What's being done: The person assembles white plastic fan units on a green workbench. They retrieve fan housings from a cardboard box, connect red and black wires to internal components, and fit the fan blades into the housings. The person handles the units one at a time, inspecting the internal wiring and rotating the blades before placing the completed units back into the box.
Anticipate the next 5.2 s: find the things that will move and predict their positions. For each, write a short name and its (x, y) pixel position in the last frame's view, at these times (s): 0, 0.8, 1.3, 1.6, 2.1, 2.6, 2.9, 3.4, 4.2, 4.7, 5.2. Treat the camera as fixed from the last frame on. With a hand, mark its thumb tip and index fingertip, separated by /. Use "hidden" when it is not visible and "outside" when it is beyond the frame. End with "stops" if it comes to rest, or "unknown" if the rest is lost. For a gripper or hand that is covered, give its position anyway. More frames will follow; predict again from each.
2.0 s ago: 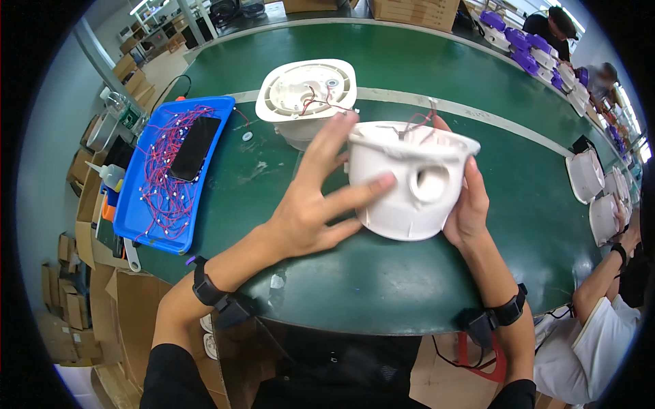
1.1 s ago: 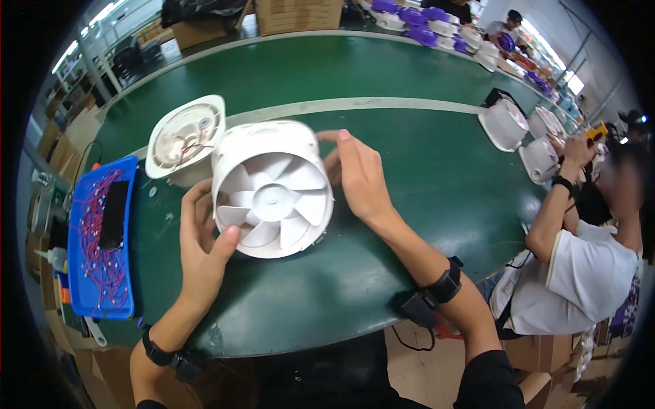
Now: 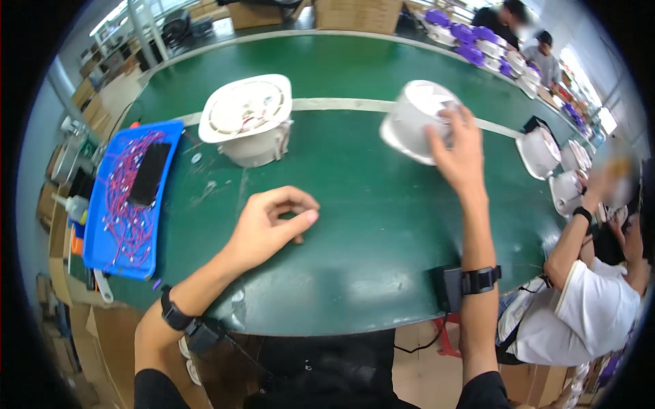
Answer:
white plastic fan unit: (420, 123) (446, 127) stops
white plastic fan unit: (248, 120) (248, 120) (248, 120) (250, 119) (291, 159) (304, 156) (318, 161) (339, 173) (337, 174) (334, 170) (304, 138)
left hand: (313, 216)/(315, 211) (317, 229)/(309, 224) (244, 126)/(246, 115) (257, 141)/(255, 122) (251, 141)/(262, 127) (268, 152)/(263, 133) (287, 168)/(287, 152) (302, 224)/(300, 148) (321, 225)/(291, 138) (316, 216)/(291, 134) (247, 146)/(263, 133)
right hand: (431, 130)/(444, 115) (468, 112)/(470, 108) (392, 147)/(390, 146) (389, 157)/(383, 155) (343, 219)/(357, 126) (331, 215)/(361, 116) (343, 206)/(370, 119) (391, 141)/(367, 133) (373, 162)/(359, 124) (352, 204)/(367, 115) (342, 189)/(361, 117)

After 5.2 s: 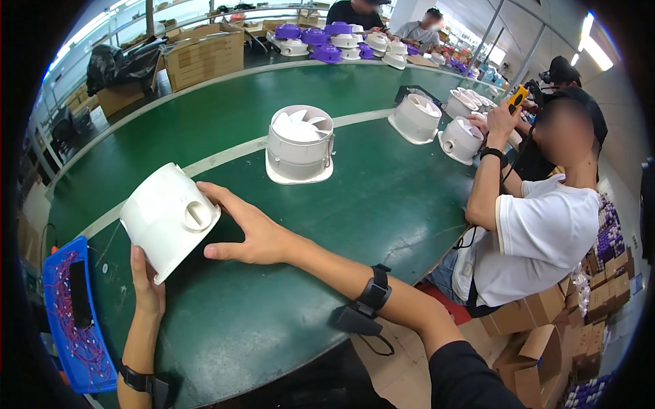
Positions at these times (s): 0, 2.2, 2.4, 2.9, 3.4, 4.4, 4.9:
white plastic fan unit: (170, 220) (195, 235) (192, 238) (189, 244) (181, 239) (189, 227) (189, 224)
left hand: (132, 246)/(146, 224) (206, 269)/(147, 207) (148, 248)/(151, 206) (183, 273)/(136, 204) (198, 276)/(134, 211) (175, 280)/(187, 271) (167, 264)/(160, 223)
right hand: (207, 258)/(204, 181) (220, 258)/(217, 174) (218, 263)/(211, 177) (217, 259)/(206, 187) (218, 214)/(211, 189) (209, 214)/(218, 181) (200, 247)/(217, 173)

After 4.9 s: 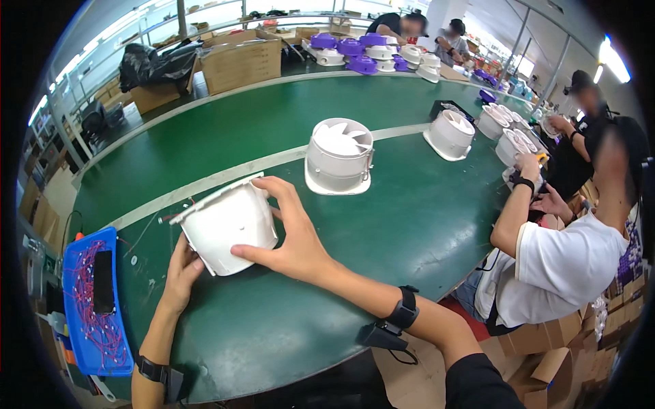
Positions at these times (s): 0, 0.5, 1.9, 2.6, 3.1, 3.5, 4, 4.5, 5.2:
white plastic fan unit: (227, 226) (213, 231) (218, 248) (207, 232) (225, 233) (212, 244) (214, 243) (213, 243) (225, 250)
left hand: (202, 263)/(195, 223) (196, 259)/(190, 224) (213, 263)/(220, 231) (187, 258)/(214, 232) (202, 254)/(217, 235) (226, 273)/(215, 234) (214, 278)/(213, 228) (174, 255)/(202, 216) (184, 244)/(226, 250)
right hand: (239, 250)/(260, 180) (241, 259)/(251, 185) (264, 218)/(259, 179) (267, 209)/(267, 183) (268, 223)/(258, 195) (257, 239)/(253, 193) (262, 224)/(262, 180) (268, 223)/(260, 180) (275, 202)/(256, 199)

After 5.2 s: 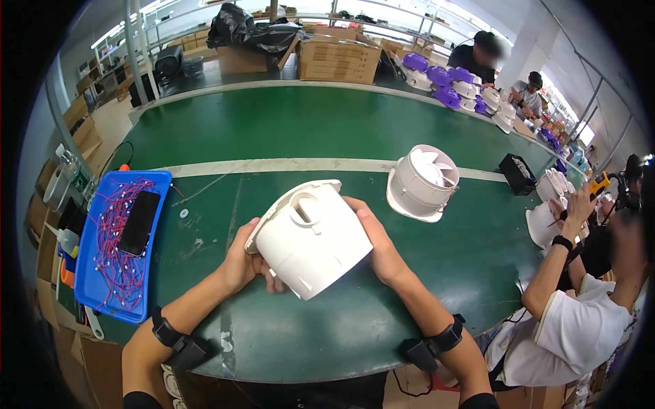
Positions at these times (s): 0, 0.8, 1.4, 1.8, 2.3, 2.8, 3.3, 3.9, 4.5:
white plastic fan unit: (309, 238) (302, 240) (300, 234) (338, 234) (340, 221) (319, 234) (336, 233) (403, 252) (403, 252)
left hand: (253, 216)/(291, 235) (251, 240)/(265, 210) (253, 217)/(269, 203) (288, 254)/(286, 234) (291, 247)/(291, 216) (299, 264)/(280, 196) (298, 258)/(291, 211) (282, 325)/(288, 312) (193, 400)/(193, 401)
right hand: (363, 206)/(339, 197) (345, 223)/(332, 215) (324, 279)/(335, 192) (382, 197)/(353, 201) (385, 187)/(357, 193) (388, 201)/(363, 183) (321, 330)/(341, 320) (297, 333)/(295, 325) (316, 351)/(297, 324)

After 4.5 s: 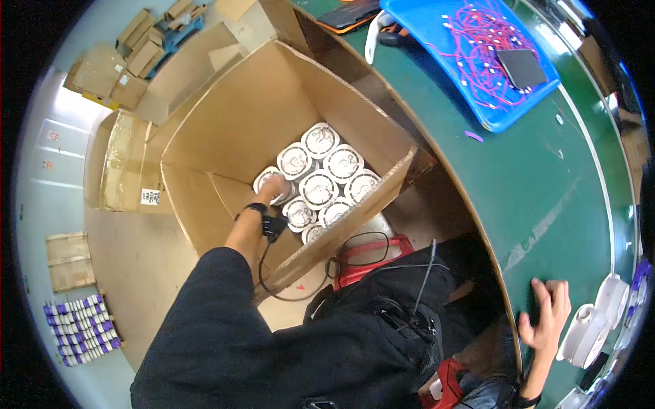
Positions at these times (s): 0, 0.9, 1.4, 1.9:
left hand: (313, 183)/(310, 182) (350, 190)/(361, 174) (348, 192)/(355, 178) (346, 191)/(361, 175)
right hand: (521, 320)/(539, 293) (522, 297)/(537, 280) stops

